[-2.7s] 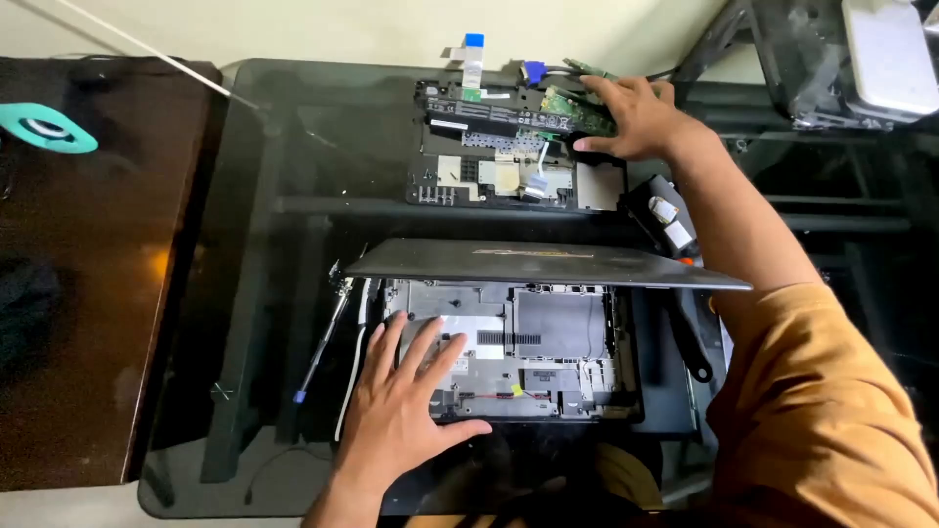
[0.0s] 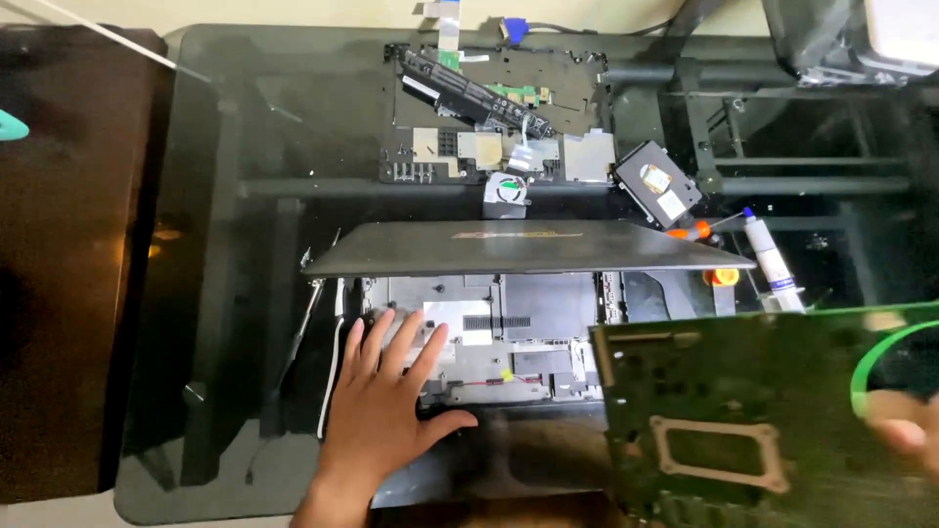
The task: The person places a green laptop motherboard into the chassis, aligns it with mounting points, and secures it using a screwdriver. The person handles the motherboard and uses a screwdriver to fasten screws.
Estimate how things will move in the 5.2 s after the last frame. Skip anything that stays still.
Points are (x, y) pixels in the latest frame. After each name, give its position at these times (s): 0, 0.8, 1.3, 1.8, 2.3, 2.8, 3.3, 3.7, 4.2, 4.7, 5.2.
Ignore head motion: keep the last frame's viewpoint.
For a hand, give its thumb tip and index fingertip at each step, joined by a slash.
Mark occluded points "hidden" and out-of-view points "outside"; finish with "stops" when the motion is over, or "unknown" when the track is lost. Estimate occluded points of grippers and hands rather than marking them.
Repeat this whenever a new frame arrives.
green laptop motherboard: (770, 425) (445, 400) (458, 399) (466, 394) (466, 395) (466, 395) (464, 394) (467, 387) (465, 379) (473, 355) (472, 352)
black laptop with open chassis: (491, 296) (491, 296) (491, 296) (491, 296) (491, 296) (491, 296) (491, 296) (491, 296) (491, 296) (505, 261) (503, 245)
small laptop cooling fan: (506, 194) (506, 194) (506, 194) (506, 194) (505, 187) (513, 177) (577, 91) (574, 102) stops
small connector with white ribbon cable: (524, 154) (524, 154) (524, 149) (527, 130) (525, 137) (524, 144) (522, 151) (522, 151) (522, 151) (522, 151) hidden
left hand: (477, 418)/(445, 325) (351, 376)/(376, 363) (372, 385)/(395, 399) (390, 382)/(403, 402) (392, 384)/(409, 393) (394, 384)/(409, 402) (394, 384)/(410, 399) (398, 378)/(407, 405) (390, 362)/(392, 398) (404, 332)/(400, 364) (407, 332)/(405, 361)
right hand: (919, 450)/(922, 459) (768, 429)/(742, 400) (536, 164)/(511, 125) (549, 114)/(540, 109) (518, 194)/(478, 171) (515, 191)/(516, 165) (588, 79)/(596, 63) (659, 38)/(668, 56) (654, 289)/(670, 213) (636, 229)/(633, 209) (628, 143)/(656, 133)

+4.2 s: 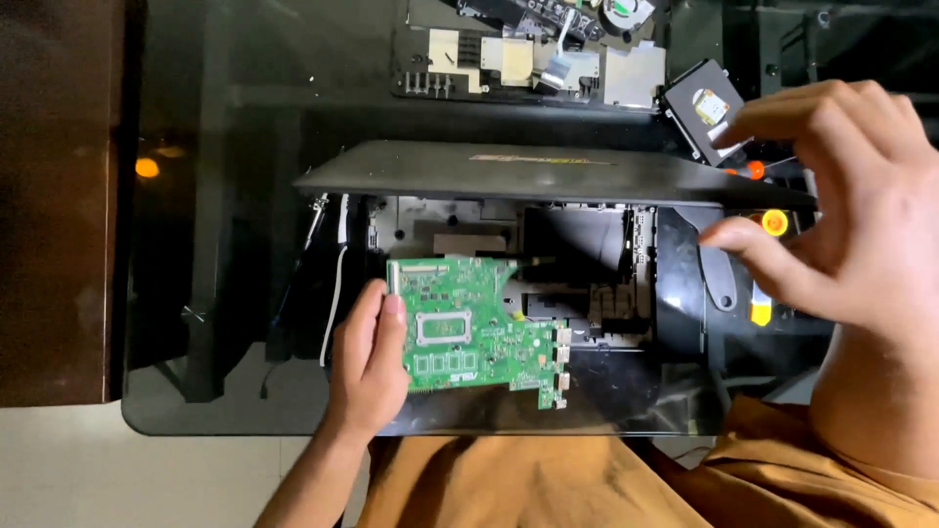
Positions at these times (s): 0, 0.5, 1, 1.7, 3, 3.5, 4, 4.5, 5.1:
green laptop motherboard: (472, 326) (482, 301) (481, 297) (430, 282) (529, 254) (545, 244) (544, 249) (550, 271) (557, 286)
black laptop with open chassis: (516, 227) (526, 198) (524, 181) (524, 167) stops
left hand: (392, 303)/(393, 340) (409, 271)/(403, 305) (412, 271)/(409, 303) (338, 247)/(356, 233) (456, 219)/(449, 251) (472, 220)/(497, 214) (467, 229)/(489, 212) (480, 298)/(500, 249) (493, 298)/(529, 244)
right hand: (704, 237)/(734, 146) (691, 163)/(686, 141) (694, 53)/(728, 45) (557, 300)/(559, 266) (683, 310)/(699, 249) (624, 323)/(639, 228) (623, 336)/(638, 227) (652, 298)/(665, 222) (656, 269)/(690, 234)

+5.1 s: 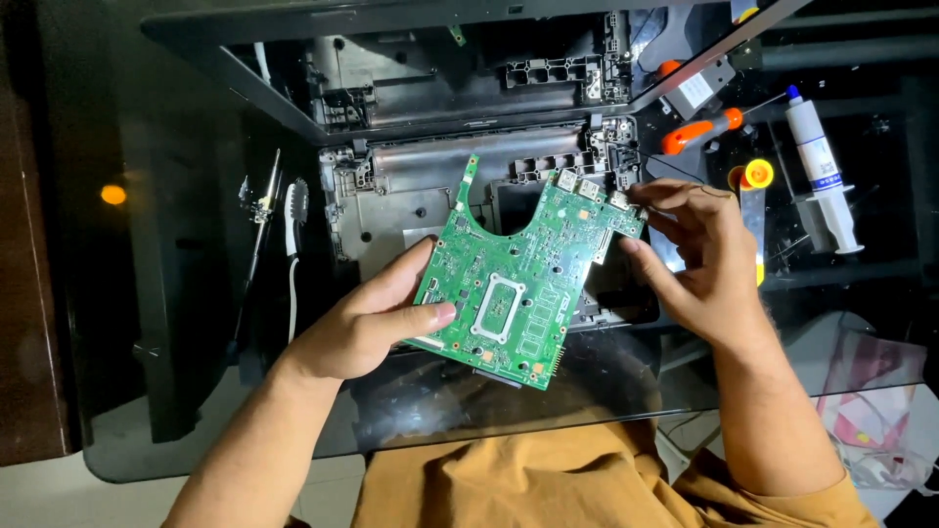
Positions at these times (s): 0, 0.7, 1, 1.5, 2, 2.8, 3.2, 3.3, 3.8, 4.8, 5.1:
green laptop motherboard: (521, 282) (519, 238) (530, 250) (539, 274) (498, 286) (473, 261) (489, 255) (491, 255) (489, 258) (540, 255) (544, 253)
left hand: (446, 307)/(485, 239) (493, 328)/(493, 245) (495, 337)/(510, 268) (492, 388)/(516, 355) (373, 250)/(392, 209) (390, 236)/(389, 203) (416, 238)/(404, 194) (421, 238)/(405, 193) (423, 243)/(407, 199) (401, 253)/(367, 269) (420, 267)/(389, 296)
right hand: (630, 248)/(662, 205) (596, 288)/(589, 258) (607, 291)/(604, 259) (628, 270)/(610, 246) (572, 220)/(543, 225) (539, 345)/(521, 202) (556, 339)/(537, 203) (561, 337)/(539, 203) (555, 336)/(531, 211) (672, 225)/(583, 241) (664, 194)/(574, 206)

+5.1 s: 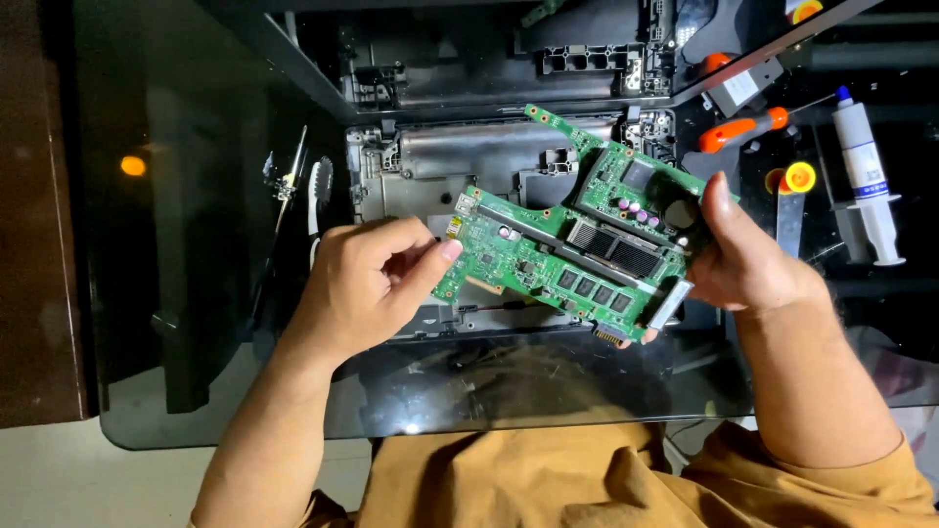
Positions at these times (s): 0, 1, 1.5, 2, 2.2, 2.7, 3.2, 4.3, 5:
green laptop motherboard: (580, 242) (441, 221) (498, 278) (516, 228) (507, 214) (511, 213) (507, 236) (510, 248) (504, 260)
left hand: (452, 249)/(418, 277) (484, 284)/(472, 266) (489, 270)/(511, 256) (427, 286)/(412, 181) (427, 260)/(448, 196) (431, 253)/(439, 204) (418, 246)/(433, 208) (432, 260)/(436, 219) (447, 269)/(446, 235)
right hand: (710, 187)/(609, 196) (593, 277)/(573, 191) (684, 231)/(561, 206) (628, 200)/(585, 178) (610, 238)/(585, 189) (580, 271)/(555, 191) (606, 227)/(573, 199) (597, 241)/(596, 229) (597, 258)/(585, 242)

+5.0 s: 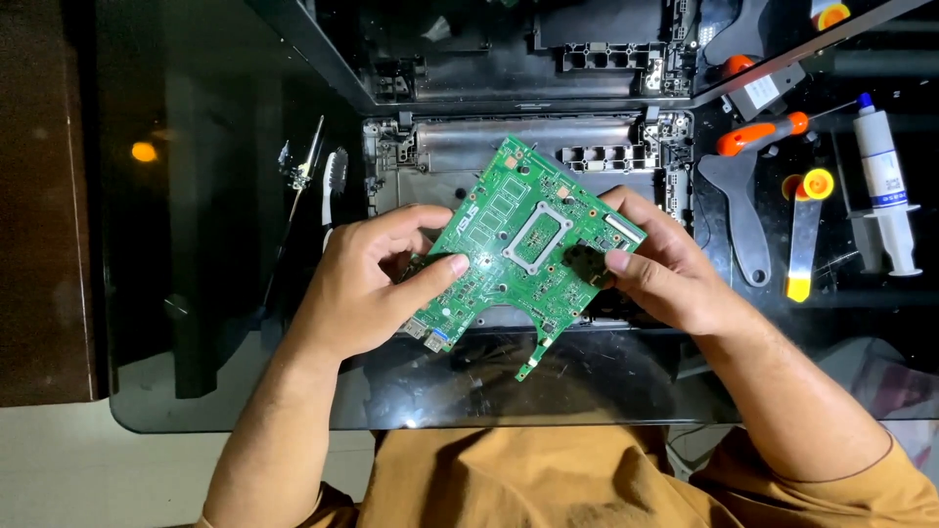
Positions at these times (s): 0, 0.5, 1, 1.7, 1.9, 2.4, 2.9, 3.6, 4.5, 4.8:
green laptop motherboard: (516, 257) (522, 300) (500, 262) (497, 265) (495, 279) (497, 289) (495, 297) (511, 276) (481, 220) (504, 209)
left hand: (459, 263)/(459, 230) (463, 278)/(476, 243) (364, 203)/(364, 164) (379, 210)/(380, 184) (376, 199)/(373, 177) (379, 203)/(371, 178) (381, 209)/(370, 179) (340, 184)/(346, 174) (339, 192)/(341, 177) (364, 224)/(371, 224)
right hand: (609, 258)/(598, 241) (597, 252)/(567, 262) (590, 249)/(558, 226) (596, 251)/(580, 244) (585, 262)/(557, 248) (588, 289)/(548, 254) (592, 315)/(549, 274) (587, 270)/(556, 241) (560, 240)/(537, 204) (582, 225)/(561, 195)

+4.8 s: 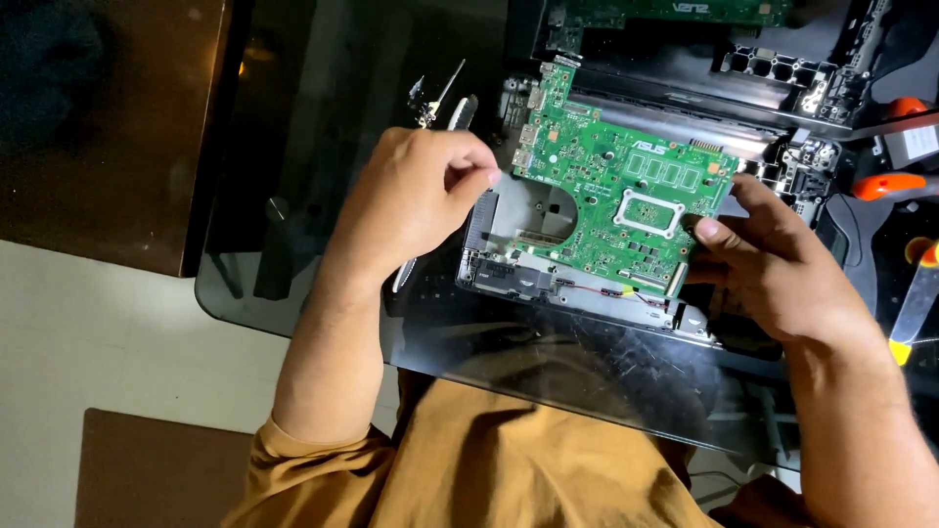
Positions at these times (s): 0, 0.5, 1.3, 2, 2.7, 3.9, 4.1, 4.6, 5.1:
green laptop motherboard: (616, 194) (622, 192) (591, 198) (585, 199) stops
left hand: (493, 170)/(497, 172) (509, 269)/(507, 244) (505, 300)/(515, 269) (504, 297)/(518, 270) (504, 300)/(519, 277) stops
right hand: (697, 227)/(680, 194) (699, 230)/(680, 186) (670, 230)/(654, 190) (665, 227)/(662, 185) (655, 241)/(676, 182) (603, 296)/(652, 167) (603, 296)/(647, 174) (606, 294)/(614, 185) (603, 298)/(620, 194)

